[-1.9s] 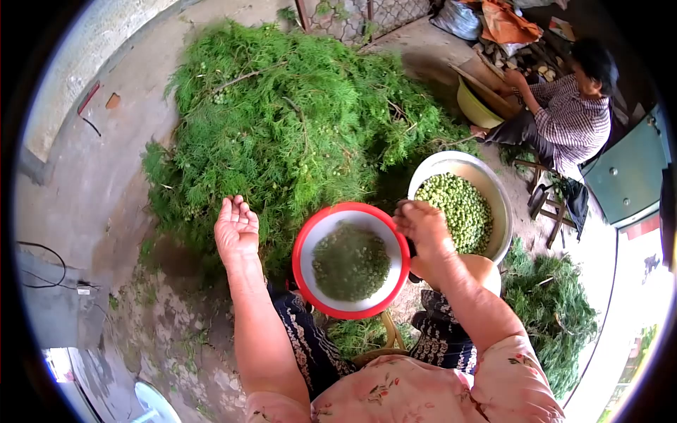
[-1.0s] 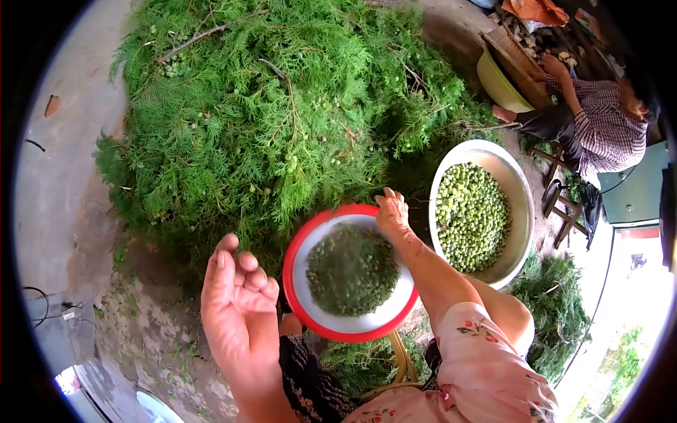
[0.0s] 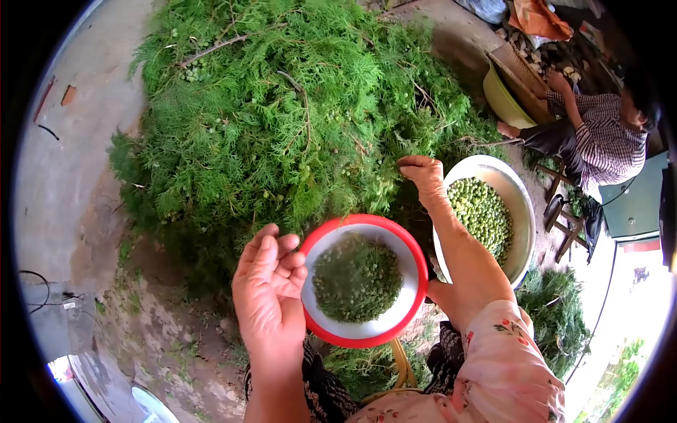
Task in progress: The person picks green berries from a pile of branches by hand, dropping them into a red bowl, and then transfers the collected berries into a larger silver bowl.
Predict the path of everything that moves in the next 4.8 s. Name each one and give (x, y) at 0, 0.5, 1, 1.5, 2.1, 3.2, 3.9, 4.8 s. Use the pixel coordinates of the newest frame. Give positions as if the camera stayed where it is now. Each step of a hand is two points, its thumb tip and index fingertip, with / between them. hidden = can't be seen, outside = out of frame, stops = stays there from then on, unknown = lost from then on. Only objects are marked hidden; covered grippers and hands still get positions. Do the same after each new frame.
small green cypress sprig: (379, 185) (337, 221) (343, 243) (371, 272) (404, 266) (377, 264) (379, 276) (385, 289)
left hand: (265, 236)/(270, 229) (314, 224)/(345, 224) (288, 228)/(278, 209) (349, 260)/(346, 231) (405, 273)/(408, 257) (357, 242)/(364, 237) (335, 237)/(348, 238) (332, 241)/(350, 247)
right hand: (401, 169)/(399, 160) (398, 241)/(393, 234) (424, 265)/(417, 255) (427, 294)/(422, 277) (414, 272)/(409, 252) (371, 295)/(377, 285) (405, 277)/(411, 250) (421, 291)/(418, 262)

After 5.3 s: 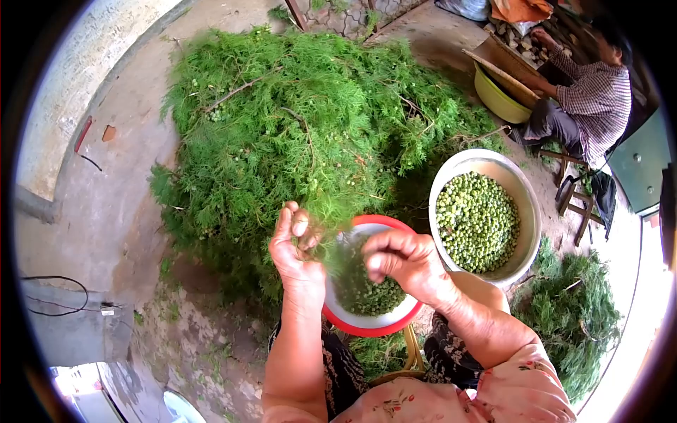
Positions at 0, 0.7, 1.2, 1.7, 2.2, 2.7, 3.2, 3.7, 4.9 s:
small green cypress sprig: (327, 231) (361, 208) (307, 207) (357, 259) (493, 266) hidden hidden hidden hidden
left hand: (282, 207)/(292, 206) (351, 223)/(347, 218) (307, 211)/(304, 219) (352, 229)/(350, 216) (327, 259)/(324, 241) unknown
right hand: (367, 263)/(362, 249) (367, 227)/(367, 227) (371, 282)/(367, 262) (365, 243)/(372, 243) (506, 256)/(507, 250) (553, 313)/(552, 303) (390, 390)/(389, 382) (379, 399)/(379, 392) (399, 395)/(399, 389)

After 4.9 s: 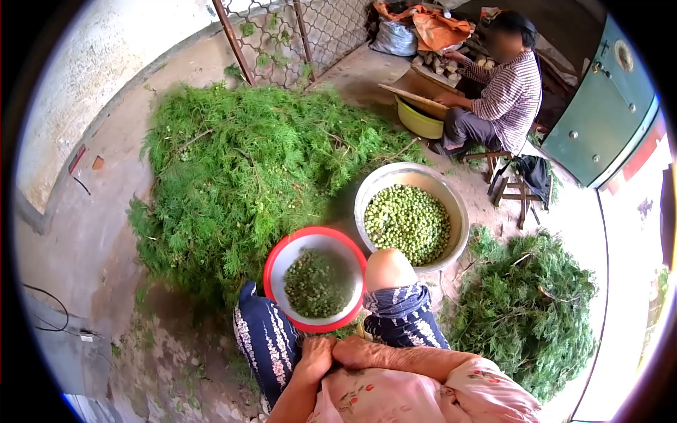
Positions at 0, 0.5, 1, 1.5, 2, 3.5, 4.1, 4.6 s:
left hand: (332, 346)/(334, 341) (232, 301)/(228, 293) (246, 331)/(244, 329) (244, 337)/(243, 333) (236, 340)/(242, 332) (232, 361)/(228, 352) (271, 313)/(261, 311) (292, 371)/(284, 371)
right hand: (344, 361)/(345, 358) (346, 274)/(347, 269) (328, 278)/(335, 275) (331, 275)/(336, 271) (334, 276)/(330, 269) (333, 277)/(324, 267) (330, 278)/(335, 272) (328, 283)/(329, 275)

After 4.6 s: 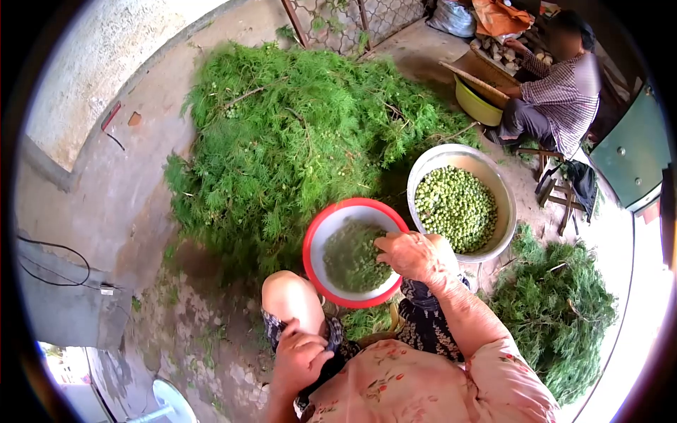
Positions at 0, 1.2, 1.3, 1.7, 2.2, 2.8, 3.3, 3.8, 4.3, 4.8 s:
left hand: (330, 352)/(321, 352) (375, 244)/(372, 243) (377, 244)/(374, 242) (385, 238)/(379, 231) (404, 245)/(388, 226) (391, 244)/(387, 226) (398, 245)/(386, 232) (398, 246)/(390, 229) (397, 250)/(390, 229) (398, 244)/(390, 230)
right hand: (384, 263)/(385, 254) (312, 229)/(313, 226) (315, 235)/(315, 230) (318, 222)/(317, 218) (315, 232)/(314, 229) (308, 234)/(308, 232) (310, 237)/(307, 231) (313, 245)/(310, 242) (312, 238)/(310, 236) (312, 237)/(311, 236)

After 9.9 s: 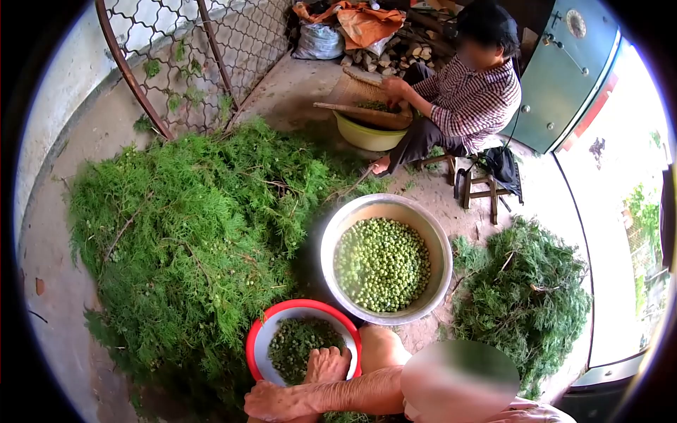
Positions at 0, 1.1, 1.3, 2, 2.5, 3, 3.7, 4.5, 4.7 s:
right hand: (257, 405)/(262, 403) (266, 416)/(266, 413) (270, 418)/(266, 415) (263, 417)/(269, 415) (276, 396)/(256, 394) (282, 384)/(275, 395) (291, 388)/(282, 398) (276, 384)/(274, 394) (249, 403)/(259, 399)

